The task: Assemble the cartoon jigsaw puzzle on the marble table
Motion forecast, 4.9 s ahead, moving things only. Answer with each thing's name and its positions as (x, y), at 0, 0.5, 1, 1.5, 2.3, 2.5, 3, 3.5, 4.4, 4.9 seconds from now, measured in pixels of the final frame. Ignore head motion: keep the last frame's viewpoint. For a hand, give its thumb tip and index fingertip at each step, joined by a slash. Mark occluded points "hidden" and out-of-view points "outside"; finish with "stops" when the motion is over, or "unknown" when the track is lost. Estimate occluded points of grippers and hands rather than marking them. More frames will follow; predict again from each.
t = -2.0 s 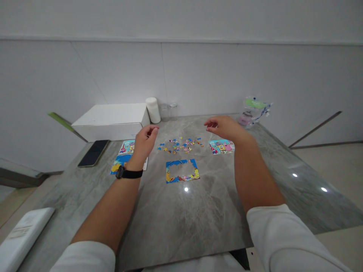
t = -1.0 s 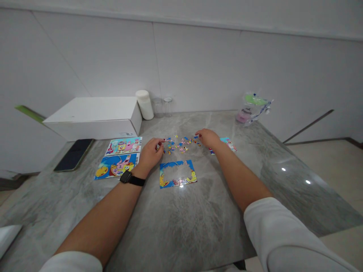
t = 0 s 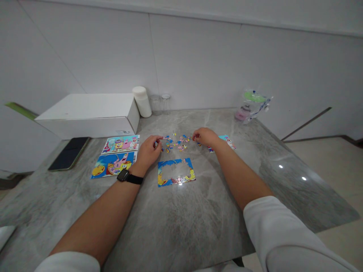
left hand: (160, 143)/(163, 139) (161, 143)/(164, 139) (161, 143)/(164, 139) (161, 143)/(164, 140) (160, 144)/(164, 140) (160, 144)/(164, 140) (160, 143)/(163, 139) (154, 139)/(156, 132) (154, 140)/(156, 133) (149, 144)/(152, 132)
right hand: (197, 140)/(194, 139) (197, 139)/(192, 137) (193, 140)/(187, 139) (190, 146)/(183, 148) (190, 141)/(185, 141) (190, 141)/(184, 139) (193, 137)/(189, 138) (190, 139)/(186, 138) (190, 137)/(187, 136) (190, 135)/(187, 129)

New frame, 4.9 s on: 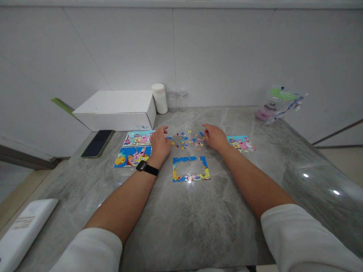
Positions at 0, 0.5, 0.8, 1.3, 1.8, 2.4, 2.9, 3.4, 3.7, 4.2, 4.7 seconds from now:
left hand: (165, 140)/(168, 128) (164, 143)/(167, 129) (163, 142)/(166, 131) (168, 141)/(172, 130) (186, 149)/(185, 134) (174, 138)/(177, 132) (158, 127)/(163, 127) (168, 131)/(172, 130) (176, 136)/(179, 137) (181, 140)/(185, 140) (183, 141)/(187, 141)

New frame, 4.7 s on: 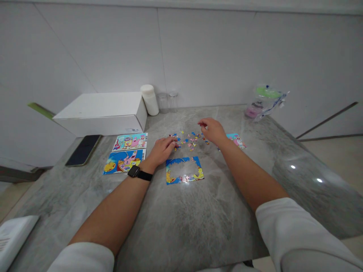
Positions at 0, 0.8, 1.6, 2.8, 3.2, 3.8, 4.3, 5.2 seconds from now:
left hand: (175, 142)/(179, 142) (175, 142)/(178, 141) (175, 142)/(177, 141) (175, 142)/(177, 141) (175, 143)/(177, 141) (173, 143)/(176, 140) (172, 142)/(175, 140) (162, 141)/(164, 132)
right hand: (203, 127)/(197, 125) (210, 127)/(205, 127) (210, 137)/(205, 139) (203, 140)/(196, 140) (201, 143)/(196, 144) (198, 146)/(192, 147) (208, 137)/(201, 136) (195, 139)/(192, 136)

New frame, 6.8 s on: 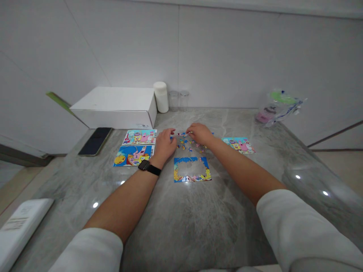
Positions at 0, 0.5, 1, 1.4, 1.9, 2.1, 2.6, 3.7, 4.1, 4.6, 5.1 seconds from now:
blue puzzle edge piece: hidden (189, 137) (190, 138) (196, 136) (201, 153) (201, 152) (198, 157) stops
left hand: (173, 138)/(175, 131) (175, 135)/(176, 130) (177, 135)/(178, 131) (177, 136)/(180, 131) (189, 162)/(192, 159) (193, 165)/(195, 160) (197, 171)/(199, 163) stops
right hand: (189, 135)/(186, 134) (192, 138)/(189, 137) (192, 138)/(190, 138) (199, 138)/(195, 137) (200, 153)/(199, 152) (201, 152)/(200, 152) (198, 156)/(197, 157) (198, 157)/(198, 157) (198, 155)/(198, 155) (202, 160)/(201, 157) (204, 159)/(203, 157)

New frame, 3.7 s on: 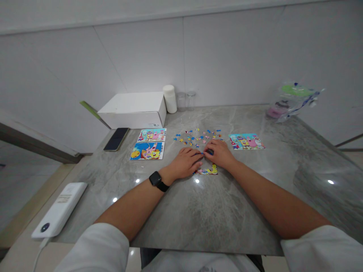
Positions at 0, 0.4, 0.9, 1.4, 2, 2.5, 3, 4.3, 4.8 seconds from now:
left hand: (202, 164)/(206, 157) (203, 164)/(206, 157) (203, 164)/(206, 158) (203, 164)/(206, 158) (203, 164)/(206, 157) (203, 165)/(206, 158) (203, 164)/(205, 159) (185, 173)/(186, 160) (187, 172)/(187, 159)
right hand: (204, 152)/(204, 152) (205, 151)/(205, 151) (209, 156)/(207, 153) (211, 155)/(209, 153) (208, 154)/(207, 153) (207, 155)/(207, 154) (214, 150)/(209, 150) (214, 170)/(209, 161) (213, 169)/(208, 160)

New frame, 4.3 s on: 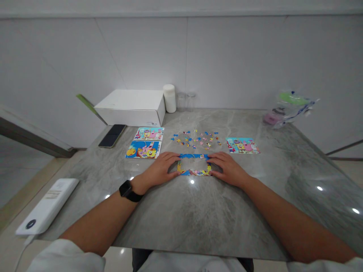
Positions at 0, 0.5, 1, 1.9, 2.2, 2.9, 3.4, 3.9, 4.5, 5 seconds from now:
left hand: (180, 174)/(182, 161) (182, 173)/(184, 160) (184, 173)/(185, 159) (181, 166)/(183, 156) (178, 165)/(180, 157) (166, 150)/(167, 145) (168, 131)/(169, 125) (174, 139)/(177, 137) (176, 140)/(179, 139) (180, 142)/(182, 141)
right hand: (209, 172)/(205, 163) (209, 172)/(204, 162) (208, 171)/(204, 160) (208, 169)/(204, 160) (209, 170)/(204, 162) (216, 156)/(212, 154) (218, 131)/(215, 126) (211, 139)/(209, 139) (212, 145)/(211, 145) (213, 144)/(211, 143)

